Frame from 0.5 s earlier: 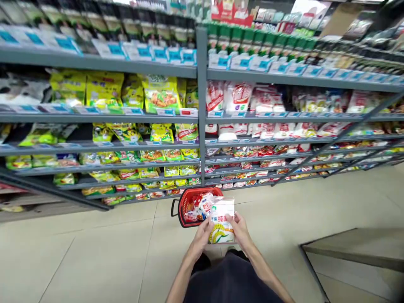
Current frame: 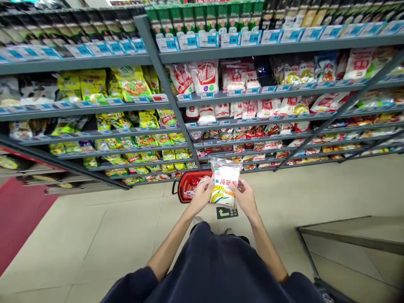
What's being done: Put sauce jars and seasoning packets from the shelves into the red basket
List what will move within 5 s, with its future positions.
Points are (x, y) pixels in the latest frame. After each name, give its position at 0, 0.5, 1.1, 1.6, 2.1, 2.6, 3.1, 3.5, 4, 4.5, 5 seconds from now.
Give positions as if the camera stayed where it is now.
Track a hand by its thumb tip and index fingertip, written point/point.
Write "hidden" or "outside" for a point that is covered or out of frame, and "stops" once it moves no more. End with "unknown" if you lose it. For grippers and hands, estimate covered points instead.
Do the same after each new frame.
white MSG packet with yellow grain design: (224, 183) (231, 177) (239, 162) (254, 165) (260, 175) (252, 174) (243, 178) (247, 192) (246, 189) (243, 176) (250, 180)
left hand: (215, 181)/(220, 183) (220, 169)/(228, 174) (236, 154)/(238, 160) (262, 155)/(260, 165) (264, 166)/(261, 171) (257, 172)/(252, 171) (250, 178)/(243, 173) (253, 190)/(250, 188) (239, 183)/(243, 188) (239, 172)/(237, 183) (246, 180)/(247, 183)
right hand: (229, 183)/(231, 179) (242, 170)/(241, 170) (255, 155)/(253, 158) (276, 158)/(269, 158) (278, 175)/(274, 173) (271, 178)/(267, 174) (267, 183)/(261, 179) (265, 188)/(260, 181) (257, 191)/(254, 184) (260, 176)/(258, 174) (267, 178)/(264, 177)

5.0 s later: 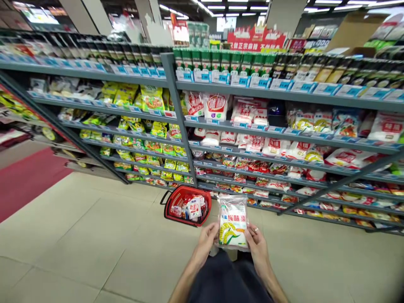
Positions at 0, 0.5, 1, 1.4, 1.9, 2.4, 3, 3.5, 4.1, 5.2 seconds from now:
white MSG packet with yellow grain design: (232, 222) (237, 229) (237, 227) (252, 227) (294, 229) (328, 240) (342, 241) (338, 240) (337, 244) (329, 263)
left hand: (220, 225)/(224, 227) (230, 236)/(233, 232) (229, 238)/(232, 232) (244, 233)/(246, 230) (291, 236)/(288, 234) (342, 257)/(326, 248) (354, 263)/(336, 250) (349, 262)/(333, 252) (352, 273)/(330, 255) (339, 274)/(322, 264)
right hand: (247, 231)/(246, 227) (247, 234)/(244, 229) (248, 236)/(244, 230) (266, 242)/(265, 234) (308, 243)/(304, 235) (349, 249)/(335, 240) (366, 256)/(346, 241) (366, 260)/(343, 241) (366, 266)/(342, 244) (350, 272)/(339, 265)

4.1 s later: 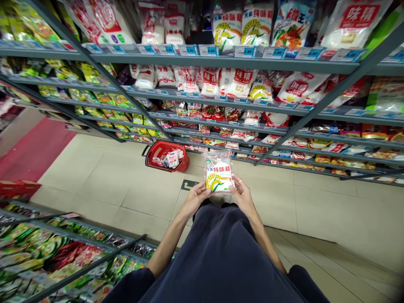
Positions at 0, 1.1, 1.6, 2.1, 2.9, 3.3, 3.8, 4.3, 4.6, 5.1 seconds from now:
white MSG packet with yellow grain design: (218, 173) (207, 186) (203, 186) (173, 188) (120, 167) (107, 143) (85, 120) (70, 144) (70, 140) (65, 140)
left hand: (211, 190)/(212, 181) (202, 191)/(205, 187) (192, 189)/(201, 190) (160, 192)/(174, 194) (104, 169)/(124, 169) (94, 146)/(111, 147) (68, 121)/(89, 126) (58, 136)/(81, 140) (58, 136)/(73, 143) (52, 135)/(73, 139)
right hand: (230, 187)/(231, 174) (220, 191)/(220, 188) (216, 189)/(217, 187) (183, 186)/(187, 185) (124, 167)/(136, 165) (114, 140)/(125, 142) (88, 121)/(102, 123) (72, 140)/(83, 143) (72, 139)/(83, 143) (66, 136)/(79, 140)

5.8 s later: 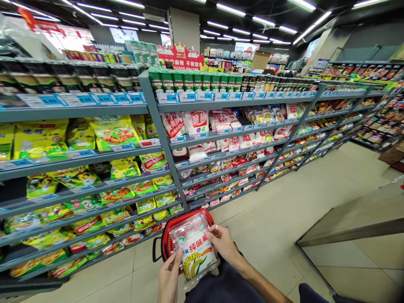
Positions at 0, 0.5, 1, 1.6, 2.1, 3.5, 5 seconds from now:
white MSG packet with yellow grain design: (194, 249) (199, 250) (193, 223) (197, 230) (187, 237) (220, 215) (308, 169)
left hand: (183, 251)/(185, 247) (187, 252)/(185, 249) (179, 229)/(186, 232) (193, 249)/(196, 243) (185, 256)/(187, 247) (212, 230)/(216, 229) (307, 170)/(303, 174)
right hand: (206, 235)/(207, 237) (209, 236)/(211, 236) (216, 222)/(212, 218) (212, 229)/(213, 228) (205, 240)/(204, 233) (234, 228)/(235, 222) (322, 176)/(318, 176)

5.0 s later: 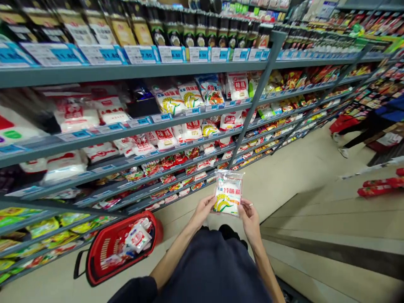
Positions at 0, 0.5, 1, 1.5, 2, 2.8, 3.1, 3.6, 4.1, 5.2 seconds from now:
white MSG packet with yellow grain design: (228, 193) (234, 180) (243, 193) (243, 191) (243, 191) (245, 201) (245, 200) (245, 208) (243, 208) (250, 194)
left hand: (219, 200)/(222, 198) (231, 186)/(230, 186) (245, 201)/(241, 200) (245, 200)/(242, 200) (245, 199)/(243, 200) (252, 208)/(243, 208) (258, 211)/(251, 211) (258, 220)/(252, 220) (256, 218)/(248, 215) (250, 204)/(253, 210)
right hand: (240, 208)/(240, 203) (247, 183)/(244, 181) (253, 188)/(251, 190) (253, 187)/(251, 189) (253, 187)/(251, 189) (257, 200)/(253, 196) (259, 199)/(254, 195) (261, 209)/(250, 201) (258, 210)/(247, 205) (258, 193)/(251, 194)

